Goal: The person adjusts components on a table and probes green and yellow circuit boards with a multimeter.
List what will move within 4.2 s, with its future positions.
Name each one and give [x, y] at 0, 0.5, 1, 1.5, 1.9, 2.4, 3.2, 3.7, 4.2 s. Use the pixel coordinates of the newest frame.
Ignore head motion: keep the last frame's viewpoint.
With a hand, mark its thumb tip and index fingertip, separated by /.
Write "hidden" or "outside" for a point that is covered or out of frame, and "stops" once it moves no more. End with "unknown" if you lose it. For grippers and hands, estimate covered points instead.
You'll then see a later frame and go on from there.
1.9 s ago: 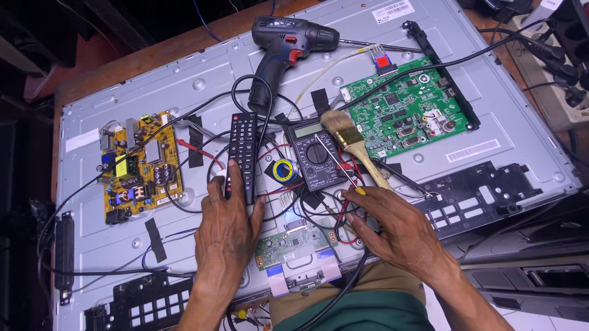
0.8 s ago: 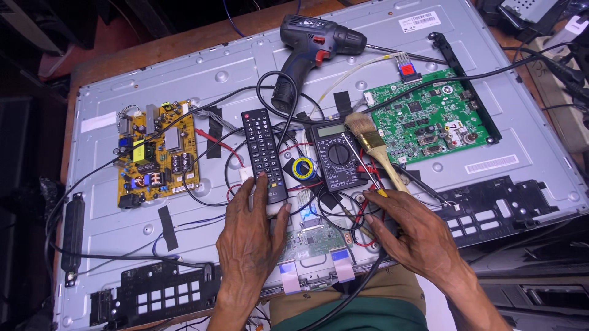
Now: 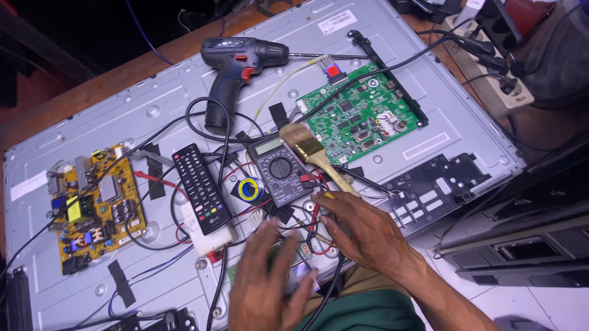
black TV remote control: [201, 188] [201, 188] [201, 188] [201, 188] [201, 188] [201, 188] [201, 188] [202, 185] [248, 205]
yellow and black screwdriver: [327, 193] [319, 201] [316, 207] stops
left hand: [313, 276]/[297, 240] [328, 274]/[324, 246] [338, 274]/[334, 244] [320, 278]/[313, 246] [318, 281]/[312, 249] [318, 280]/[312, 249] [252, 250]/[224, 205] [238, 226]/[210, 193] [277, 262]/[252, 222]
right hand: [327, 226]/[317, 203] [333, 225]/[323, 215] [330, 228]/[325, 204] [325, 230]/[315, 209] stops

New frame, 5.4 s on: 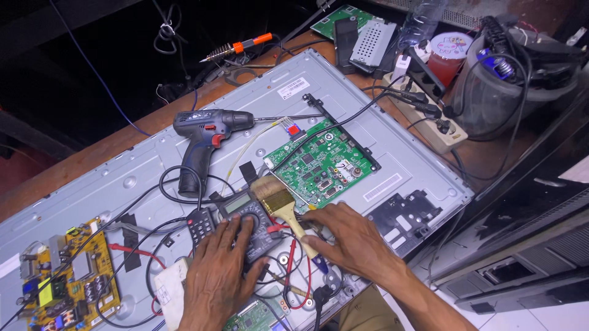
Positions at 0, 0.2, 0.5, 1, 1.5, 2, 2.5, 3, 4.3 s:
black TV remote control: [202, 234] [190, 235] [190, 231] [189, 231] [192, 230] [202, 258] stops
yellow and black screwdriver: [308, 205] [306, 209] [301, 209] [308, 199] [377, 170] [313, 204] [302, 198] stops
black digital multimeter: [248, 222] [239, 214] [234, 208] [232, 207] [239, 208] stops
wooden-handled paintbrush: [284, 212] [283, 213] [289, 209] [292, 199] [360, 168] [297, 200] [286, 192] [288, 191] [285, 187]
left hand: [266, 262]/[250, 223] [252, 253]/[237, 217] [237, 247]/[224, 216] [240, 247]/[224, 217] [251, 249]/[232, 216] [320, 307]/[308, 267] [291, 274]/[281, 237] [294, 273]/[286, 233] [296, 281]/[281, 242]
right hand: [306, 244]/[304, 220] [299, 264]/[301, 225] [292, 260]/[295, 226] [315, 239]/[304, 213] [376, 206]/[370, 179] [329, 233]/[309, 214] [315, 226]/[300, 208] [314, 224]/[300, 204] [320, 227]/[297, 201]

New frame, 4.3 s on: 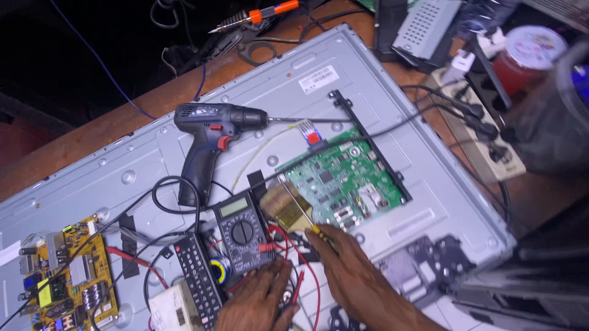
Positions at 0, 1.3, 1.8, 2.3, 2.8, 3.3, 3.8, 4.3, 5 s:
yellow and black screwdriver: [314, 227] [353, 165] [345, 190] [306, 228] [295, 257] [296, 292] outside stops
black digital multimeter: [242, 233] [240, 246] [240, 242] [236, 241] [258, 271] [303, 248] [302, 216] [305, 217] [285, 319]
wooden-handled paintbrush: [298, 221] [331, 181] [328, 186] [293, 212] [279, 235] [267, 239] stops
left hand: [299, 310]/[288, 268] [304, 273]/[302, 259] [327, 298]/[305, 263] [276, 264]/[278, 240] [294, 320]/[297, 305] [338, 311]/[353, 280] [329, 261]/[334, 236] [330, 266]/[286, 203] outside/[258, 286]
right hand: [332, 266]/[310, 237] [365, 236]/[344, 204] [370, 238]/[343, 202] [341, 252]/[311, 226] [311, 285]/[290, 260] outside/[326, 254] [326, 257]/[320, 235] [336, 249]/[315, 224] outside/[307, 280]

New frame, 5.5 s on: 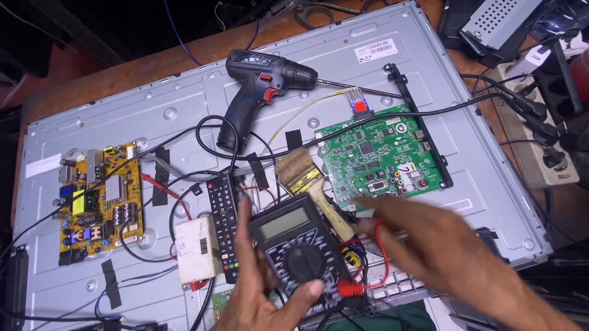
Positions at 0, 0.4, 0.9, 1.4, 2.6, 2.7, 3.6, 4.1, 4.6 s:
black digital multimeter: [303, 258] [264, 187] [237, 176] [265, 185] [234, 206] [232, 208] [243, 208] [236, 212] [234, 216]
wooden-handled paintbrush: [312, 188] [312, 188] [312, 188] [312, 188] [315, 192] [309, 187] [283, 166] stops
left hand: [318, 284]/[245, 201] [281, 216]/[207, 150] [253, 204]/[189, 142] [282, 210]/[263, 173] [235, 225]/[237, 192] [232, 227]/[236, 199] [248, 229]/[237, 192] [238, 234]/[228, 193] [239, 243]/[227, 191]
right hand: [375, 237]/[356, 203] [386, 234]/[334, 227] [422, 194]/[382, 185] [361, 223]/[344, 196] [349, 249]/[363, 239] [342, 239]/[349, 233] [344, 235]/[347, 229] [361, 234]/[350, 222] [330, 248]/[316, 230]

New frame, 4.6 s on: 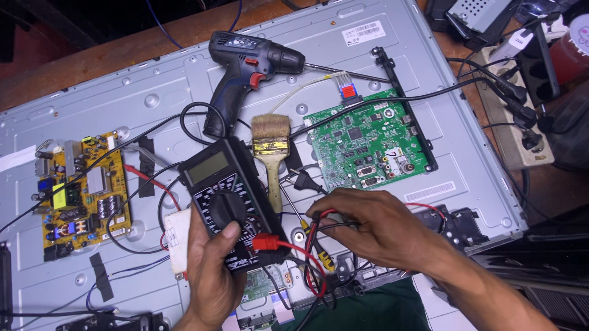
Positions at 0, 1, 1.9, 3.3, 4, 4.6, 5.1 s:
black digital multimeter: [228, 204] [237, 178] [311, 190] [296, 173] stops
red multimeter probe with lead: [399, 258] [399, 258] [378, 204] [308, 158] [302, 168] [316, 156] [401, 182]
left hand: [235, 231]/[219, 179] [249, 200]/[226, 155] [318, 211]/[309, 167] [297, 204]/[262, 152] stops
right hand: [325, 232]/[311, 215] [376, 211]/[360, 164] [406, 240]/[389, 237] [299, 192]/[310, 176] [312, 184]/[299, 177] [312, 188]/[305, 169] [387, 194]/[378, 170]

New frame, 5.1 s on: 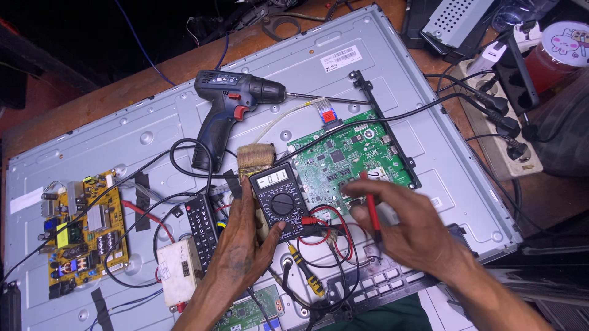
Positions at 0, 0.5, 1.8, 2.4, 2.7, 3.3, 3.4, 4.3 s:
black TV remote control: [203, 235] [203, 235] [198, 233] [200, 250] [202, 250] [202, 250] [202, 250] [241, 231]
wooden-handled paintbrush: [253, 171] [253, 171] [252, 188] stops
red multimeter probe with lead: [372, 208] [345, 231] [299, 232] [251, 243] [234, 248] [271, 245] [274, 244] [280, 246]
white plastic tester box: [179, 271] [179, 271] [179, 271] [179, 271] [182, 268] [189, 265] [189, 265] [226, 244]
left hand: [281, 229]/[245, 181] [282, 246]/[256, 197] [257, 271]/[239, 234] [200, 291]/[182, 259] [182, 304]/[151, 272] [188, 324]/[185, 313] [182, 326]/[172, 311] [243, 280]/[218, 242]
right hand: [358, 221]/[349, 197] [330, 229]/[320, 200] [280, 228]/[264, 213] [236, 244]/[218, 226] [223, 246]/[201, 235] [257, 248]/[245, 233] [261, 247]/[248, 231] [264, 247]/[256, 235]

